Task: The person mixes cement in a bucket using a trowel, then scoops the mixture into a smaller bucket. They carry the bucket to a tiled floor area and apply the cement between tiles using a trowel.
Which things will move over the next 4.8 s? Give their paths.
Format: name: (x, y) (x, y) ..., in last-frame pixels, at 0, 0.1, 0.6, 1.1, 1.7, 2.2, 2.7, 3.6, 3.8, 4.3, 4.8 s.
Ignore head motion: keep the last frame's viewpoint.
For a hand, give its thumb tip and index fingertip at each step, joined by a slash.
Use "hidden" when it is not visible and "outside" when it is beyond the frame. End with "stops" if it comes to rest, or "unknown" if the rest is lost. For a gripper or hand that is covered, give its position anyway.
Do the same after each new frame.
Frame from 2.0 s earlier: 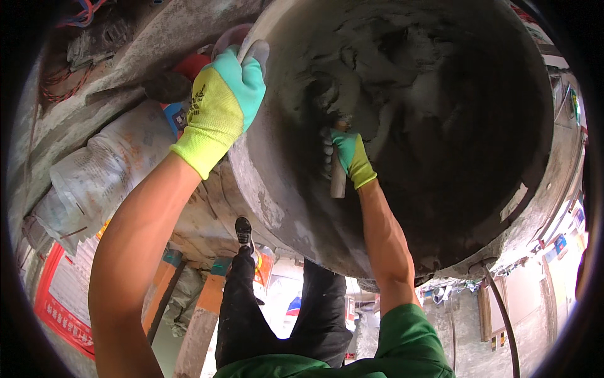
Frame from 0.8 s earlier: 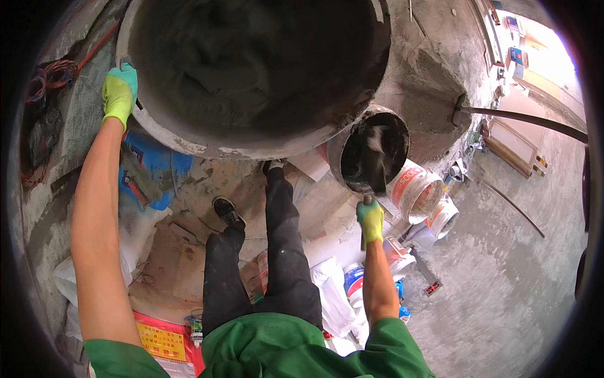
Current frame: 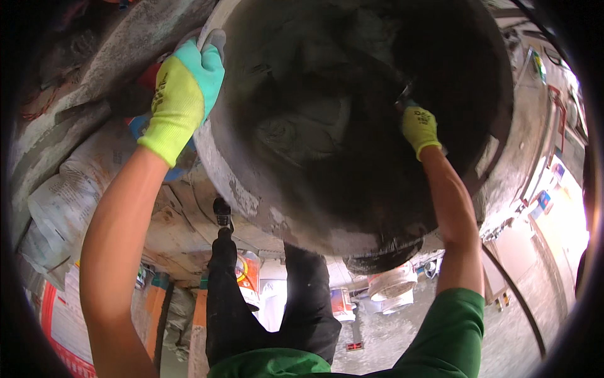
wooden-handled trowel: (401, 93) (372, 98) (313, 77) (386, 113) (369, 266) (439, 213) (337, 60) (416, 177) (423, 289) (392, 290) (439, 115)
left hand: (217, 40)/(201, 57) (215, 44)/(202, 61) (213, 42)/(199, 62) (224, 31)/(205, 50) (219, 19)/(202, 33) (221, 29)/(205, 48) (211, 47)/(201, 61) (219, 32)/(204, 47) (222, 27)/(204, 41) (220, 26)/(201, 38) (215, 38)/(201, 48)
right hand: (403, 114)/(406, 112) (370, 116)/(374, 115) (310, 78)/(303, 82) (360, 141)/(358, 142) (357, 274)/(358, 277) (427, 254)/(433, 257) (317, 74)/(322, 78) (387, 205)/(384, 208) (383, 315)/(383, 312) (359, 290)/(358, 290) (430, 128)/(428, 129)

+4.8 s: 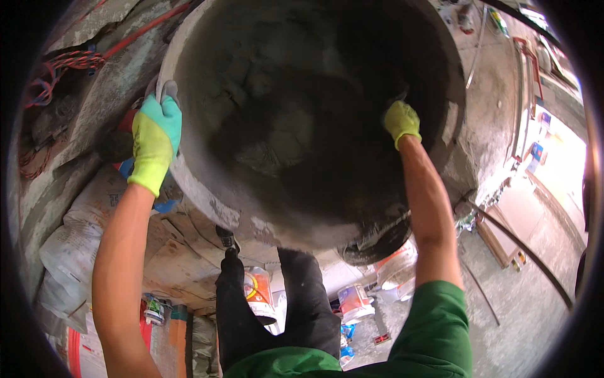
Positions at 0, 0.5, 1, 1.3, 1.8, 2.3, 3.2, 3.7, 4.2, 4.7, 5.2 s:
wooden-handled trowel: (398, 96) (337, 74) (364, 95) (419, 232) (375, 256) (399, 121) (353, 92) (410, 188) (369, 250) (410, 169) (328, 131)
left hand: (171, 84)/(164, 93) (161, 97)/(158, 109) (169, 80)/(163, 97) (175, 70)/(165, 85) (174, 68)/(166, 84) (173, 81)/(166, 96) (168, 85)/(160, 103) (177, 72)/(168, 86) (174, 69)/(166, 82) (179, 73)/(170, 89) (173, 89)/(167, 103)
right hand: (392, 111)/(392, 112) (337, 71)/(333, 70) (353, 116)/(345, 116) (390, 274)/(384, 271) (352, 269)/(349, 270) (392, 145)/(390, 146) (351, 94)/(346, 93) (397, 222)/(387, 218) (354, 267)/(355, 270) (410, 209)/(416, 210) (322, 137)/(320, 138)

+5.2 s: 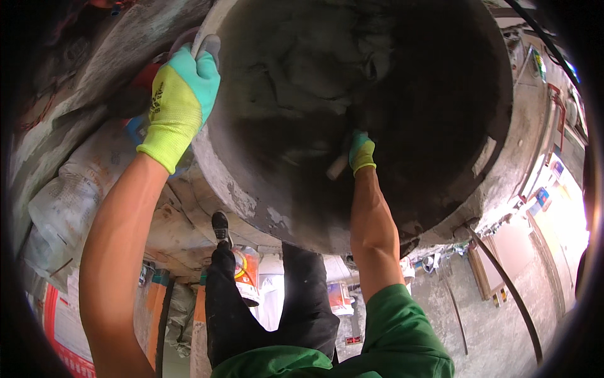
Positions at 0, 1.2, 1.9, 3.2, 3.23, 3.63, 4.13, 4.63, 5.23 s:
wooden-handled trowel: (355, 128) (430, 305) (398, 267) (394, 177) (389, 169) (312, 141) stops
left hand: (210, 46)/(199, 62) (158, 115)/(166, 121) (172, 273)/(175, 271) (196, 286)/(201, 284) (196, 286)/(200, 284) (199, 288)/(204, 286) (244, 310)/(248, 309) (279, 312)/(279, 312) (363, 296)/(358, 290)
right hand: (349, 133)/(347, 133) (397, 335)/(393, 328) (374, 293)/(370, 291) (418, 259)/(424, 248) (419, 255)/(424, 242) (393, 284)/(394, 275) (396, 291)/(391, 290) (415, 298)/(410, 299) (417, 194)/(413, 187)

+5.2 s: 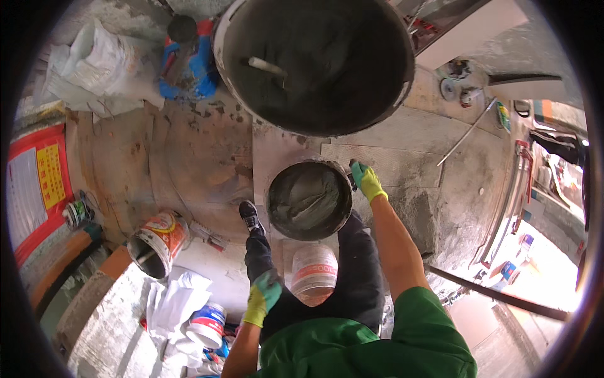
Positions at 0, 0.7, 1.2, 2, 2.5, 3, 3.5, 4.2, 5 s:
white and red cement bucket with red handle: (309, 199) (309, 202) (304, 196) (267, 213) (196, 204) (138, 177) (103, 185) (74, 178) (57, 142)
left hand: (278, 281)/(275, 274) (328, 250)/(323, 252) (334, 236)/(333, 234) (300, 228)/(298, 224) (218, 214)/(225, 215) (140, 192)/(148, 188) (102, 189)/(109, 190) (79, 191)/(84, 191) (57, 159)/(61, 158)
right hand: (354, 164)/(353, 168) (343, 209)/(338, 198) (335, 230)/(344, 220) (297, 225)/(307, 209) (222, 213)/(228, 200) (146, 187)/(153, 173) (110, 183)/(115, 174) (73, 188)/(77, 183) (55, 157)/(60, 155)

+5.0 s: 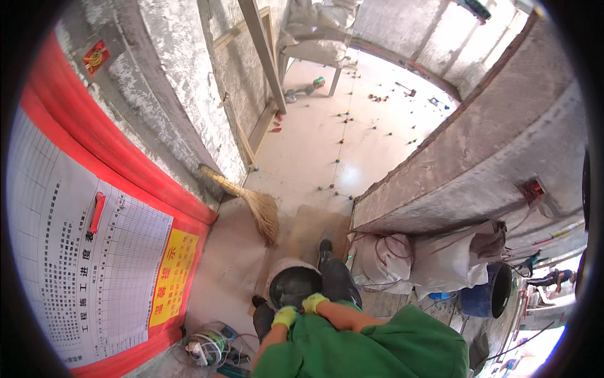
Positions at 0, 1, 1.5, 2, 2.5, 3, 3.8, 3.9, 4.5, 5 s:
white and red cement bucket with red handle: (294, 283) (295, 221) (317, 192) (321, 159) (337, 137) (359, 120) (386, 104) (387, 101) (389, 83) (391, 64)
left hand: (298, 311)/(295, 309) (299, 221)/(293, 224) (314, 183)/(308, 186) (318, 144)/(315, 148) (341, 116)/(337, 121) (367, 100)/(361, 103) (389, 82)/(385, 85) (390, 81)/(388, 84) (396, 68)/(394, 70) (400, 52)/(399, 54)
right hand: (306, 311)/(306, 308) (302, 226)/(304, 229) (313, 188)/(315, 194) (322, 147)/(323, 154) (346, 123)/(345, 128) (366, 106)/(365, 112) (388, 89)/(388, 94) (390, 87)/(390, 92) (398, 70)/(397, 73) (402, 49)/(404, 52)

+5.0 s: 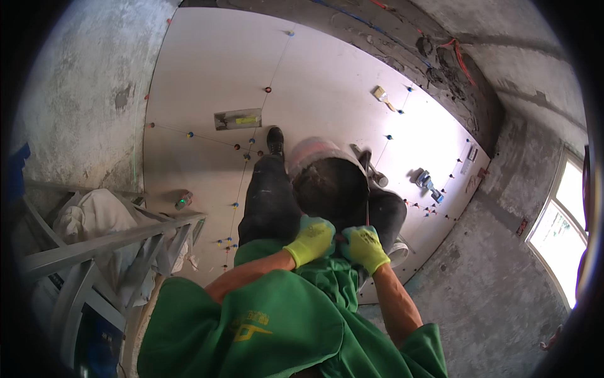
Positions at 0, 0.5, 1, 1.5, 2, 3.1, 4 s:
white and red cement bucket with red handle: (327, 181) (332, 110) (348, 100) stops
left hand: (330, 238)/(326, 237) (348, 147)/(340, 148) (371, 123)/(368, 125) (271, 258)/(274, 259) (370, 262)/(371, 258) (272, 218)/(267, 214) (265, 203)/(260, 208)
right hand: (339, 239)/(343, 238) (352, 146)/(355, 146) (375, 122)/(378, 123) (375, 121)/(373, 117) (408, 136)/(409, 139) (303, 163)/(306, 163) (313, 159)/(319, 156)

